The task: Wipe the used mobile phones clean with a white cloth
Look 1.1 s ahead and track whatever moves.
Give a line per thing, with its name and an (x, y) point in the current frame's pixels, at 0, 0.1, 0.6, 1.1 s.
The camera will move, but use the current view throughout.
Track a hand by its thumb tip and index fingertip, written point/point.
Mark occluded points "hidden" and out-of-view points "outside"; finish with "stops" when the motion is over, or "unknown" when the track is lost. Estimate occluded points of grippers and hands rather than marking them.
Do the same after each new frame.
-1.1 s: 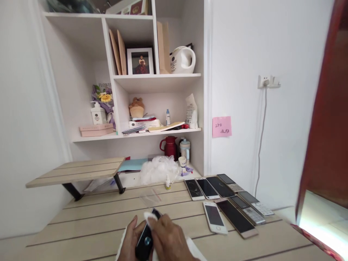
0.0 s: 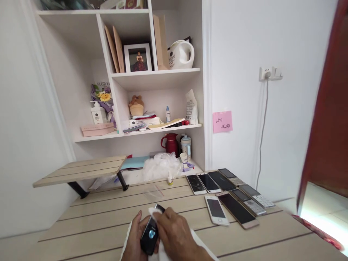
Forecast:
white wiping cloth: (155, 213) (159, 212) (149, 223) (159, 207)
left hand: (146, 212)/(155, 225) (147, 212)/(156, 223) (149, 213)/(154, 218) (149, 212)/(156, 217)
right hand: (160, 227)/(152, 221) (164, 223)/(155, 210) (161, 229)/(150, 219) (163, 223)/(153, 211)

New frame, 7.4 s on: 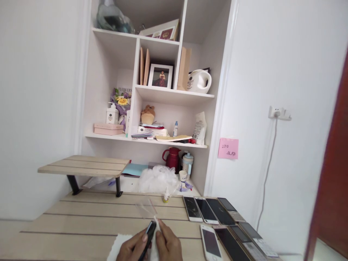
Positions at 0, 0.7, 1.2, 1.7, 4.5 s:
small black and blue mobile phone: hidden (147, 241) (146, 246) (144, 257) hidden
white wiping cloth: (156, 239) (155, 246) (152, 247) (151, 235) (152, 247)
right hand: (159, 232)/(154, 220) (158, 229)/(153, 222) (157, 233)/(153, 221) (155, 239)/(149, 225) (152, 233)/(149, 237)

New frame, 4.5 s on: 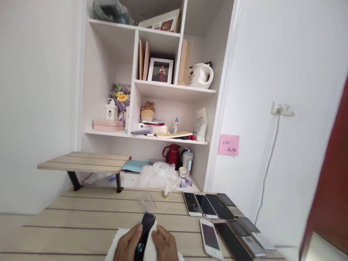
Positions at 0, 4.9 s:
white wiping cloth: (152, 241) (154, 231)
right hand: (152, 227)/(149, 231) (158, 232)/(152, 218)

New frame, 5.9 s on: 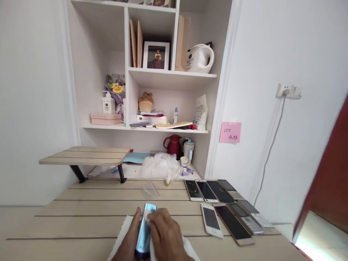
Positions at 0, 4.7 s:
left hand: (138, 215)/(145, 212) (144, 209)/(148, 214)

